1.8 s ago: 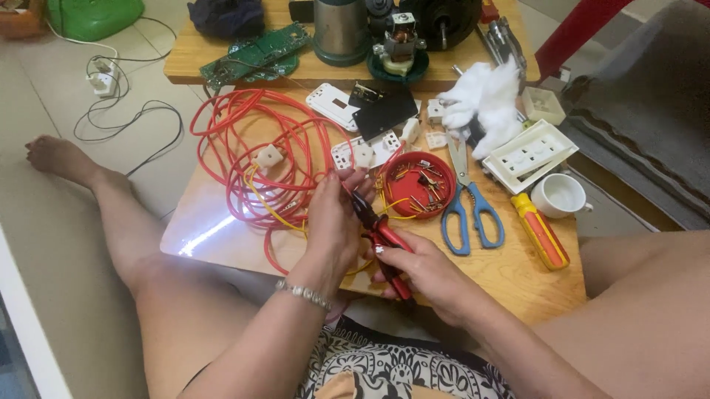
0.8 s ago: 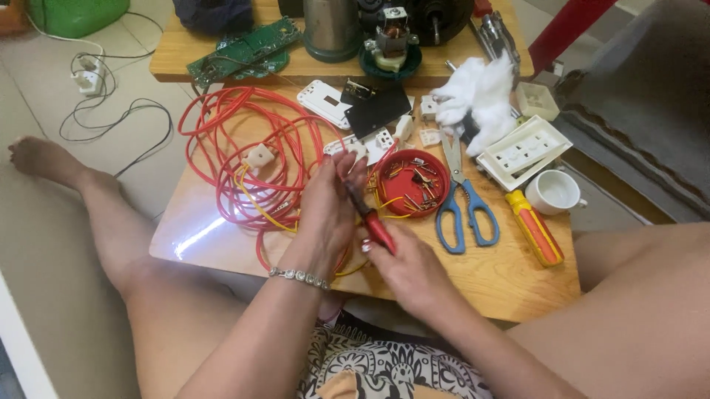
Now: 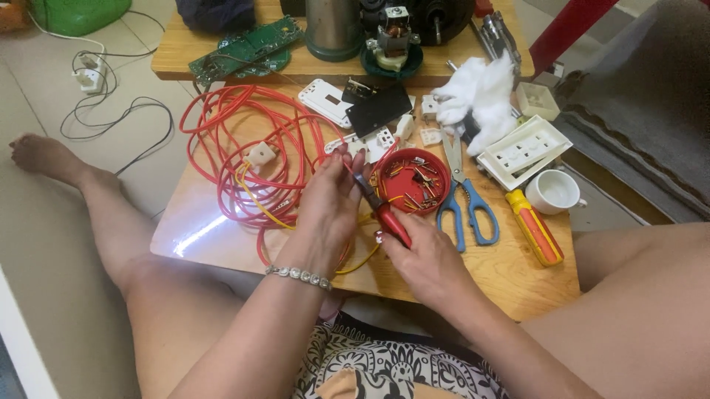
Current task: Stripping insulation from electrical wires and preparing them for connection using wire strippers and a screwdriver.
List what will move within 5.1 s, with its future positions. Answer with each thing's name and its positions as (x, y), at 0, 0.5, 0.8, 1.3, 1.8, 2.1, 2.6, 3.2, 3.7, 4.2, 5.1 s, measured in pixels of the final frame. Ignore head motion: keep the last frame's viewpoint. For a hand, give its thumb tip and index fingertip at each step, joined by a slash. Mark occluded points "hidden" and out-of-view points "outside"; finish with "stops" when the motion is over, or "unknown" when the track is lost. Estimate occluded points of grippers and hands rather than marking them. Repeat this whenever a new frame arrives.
red and black pliers: (384, 214) (380, 228) (373, 216) (370, 223) (369, 217) (369, 220) (371, 218) (409, 205) (398, 199) (424, 178) (408, 189)
left hand: (333, 154)/(340, 148) (330, 147)/(339, 140) (326, 147)/(335, 143) (323, 154)/(333, 149) (320, 154)/(332, 150) (321, 157)/(331, 151) (317, 152)/(329, 148) (325, 154)/(318, 158) (348, 157)/(339, 163) (395, 175)/(394, 172) (394, 176)/(395, 195)
right hand: (383, 241)/(386, 212) (394, 229)/(366, 233) (376, 247)/(365, 226) (375, 247)/(365, 228) (382, 254)/(377, 199) (374, 257)/(373, 215) (384, 250)/(379, 198) (408, 221)/(411, 197) (394, 219)/(405, 189) (409, 206)/(425, 174) (401, 227)/(419, 208)

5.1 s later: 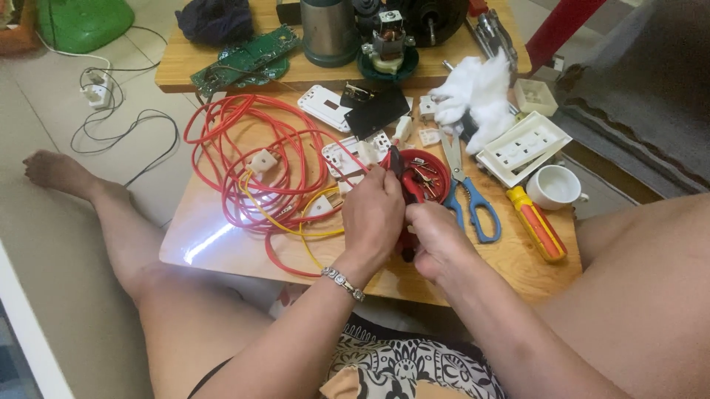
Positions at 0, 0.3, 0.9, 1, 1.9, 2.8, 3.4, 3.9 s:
red and black pliers: (406, 186) (406, 186) (401, 187) (399, 186) (397, 181) (399, 181) (402, 182) (444, 175)
left hand: (390, 173)/(393, 192) (389, 177)/(392, 197) (391, 179)/(392, 200) (389, 182)/(391, 202) (392, 183)/(391, 207) (390, 183)/(389, 204) (392, 185)/(390, 208) (375, 184)/(382, 192)
right hand: (401, 224)/(419, 205) (399, 229)/(413, 209) (397, 227)/(404, 212) (394, 228)/(402, 212) (400, 230)/(403, 212) (397, 232)/(402, 210) (399, 229)/(405, 210) (427, 213)/(433, 189)

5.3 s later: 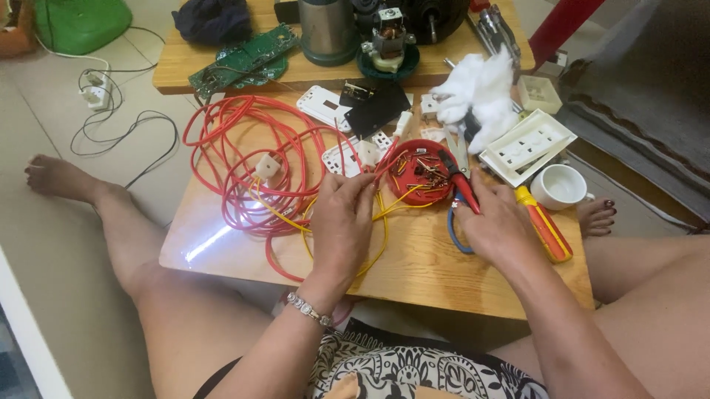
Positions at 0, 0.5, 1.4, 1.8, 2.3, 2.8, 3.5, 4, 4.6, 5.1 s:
red and black pliers: (463, 186) (463, 187) (420, 195) (423, 191) (424, 196) (422, 196) (454, 183) stops
left hand: (373, 186)/(378, 178) (369, 184)/(370, 170) (377, 174)/(377, 170) (377, 178)/(377, 175) (376, 175)/(378, 169) (378, 176)/(379, 175) (380, 181)/(384, 174) (376, 181)/(379, 175) (387, 175)/(381, 208) (366, 182)/(371, 192)
right hand: (459, 209)/(476, 177) (456, 195)/(460, 186) (420, 220)/(423, 191) (424, 217)/(427, 188) (425, 212)/(425, 186) (425, 210)/(421, 191) (446, 194)/(467, 168) (415, 192)/(414, 180) (420, 185)/(418, 187) (402, 192)/(399, 201)

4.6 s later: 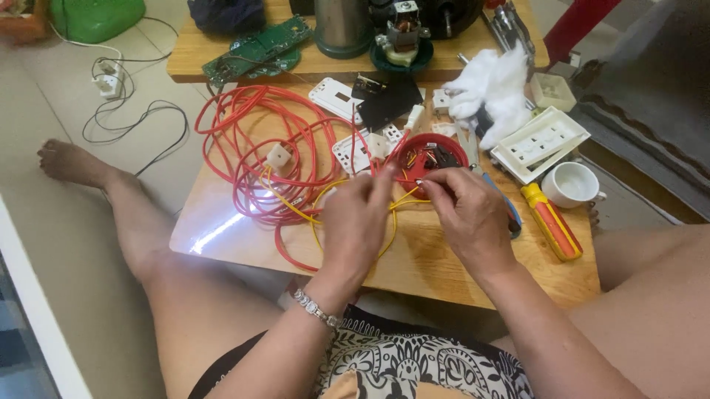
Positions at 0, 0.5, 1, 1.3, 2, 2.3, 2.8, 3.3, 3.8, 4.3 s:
left hand: (396, 169)/(388, 202) (373, 177)/(377, 187) (364, 177)/(371, 182) (370, 169)/(378, 172) (371, 172)/(378, 173) (363, 170)/(371, 174) (370, 167)/(378, 171) (370, 170)/(378, 177) (371, 171)/(379, 177) (397, 178)/(401, 174)
right hand: (427, 181)/(426, 182) (409, 187)/(405, 197) (388, 208)/(394, 195) (396, 194)/(393, 205) (396, 195)/(391, 199) (405, 187)/(393, 195) (405, 186)/(392, 194) (407, 187)/(393, 197) (410, 186)/(402, 177) (428, 178)/(421, 169)

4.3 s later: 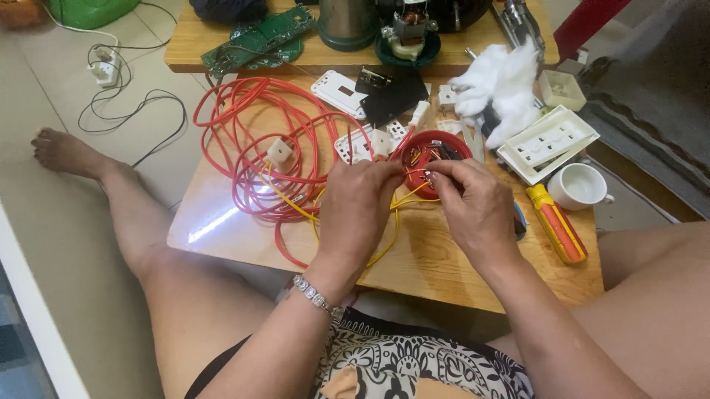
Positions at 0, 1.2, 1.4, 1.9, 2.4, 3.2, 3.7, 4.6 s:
left hand: (401, 176)/(406, 171) (408, 179)/(419, 165) (402, 177)/(412, 161) (415, 182)/(425, 166) (418, 180)/(429, 166) (414, 173)/(421, 161) (419, 179)/(430, 166) (418, 177)/(422, 164)
right hand: (434, 176)/(427, 167) (437, 171)/(431, 162) (446, 157)/(438, 148) (443, 159)/(433, 150) stops

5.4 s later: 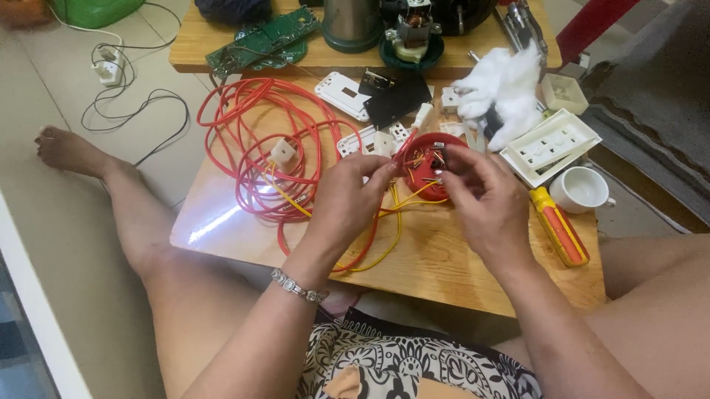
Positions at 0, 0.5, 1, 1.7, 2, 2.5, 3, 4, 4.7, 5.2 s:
left hand: (392, 168)/(400, 166) (393, 180)/(404, 197) (403, 183)/(403, 185) (406, 185)/(404, 182) (396, 176)/(396, 173) (401, 180)/(403, 179) (403, 179)/(403, 178) (403, 179)/(413, 177) (403, 181)/(418, 162) (404, 179)/(420, 164)
right hand: (440, 175)/(446, 147) (425, 185)/(419, 174) (437, 182)/(420, 189) (434, 177)/(426, 188) (445, 167)/(439, 171) (430, 186)/(424, 184) (447, 164)/(438, 162) (430, 181)/(429, 175) (437, 176)/(433, 151) (436, 174)/(427, 162)

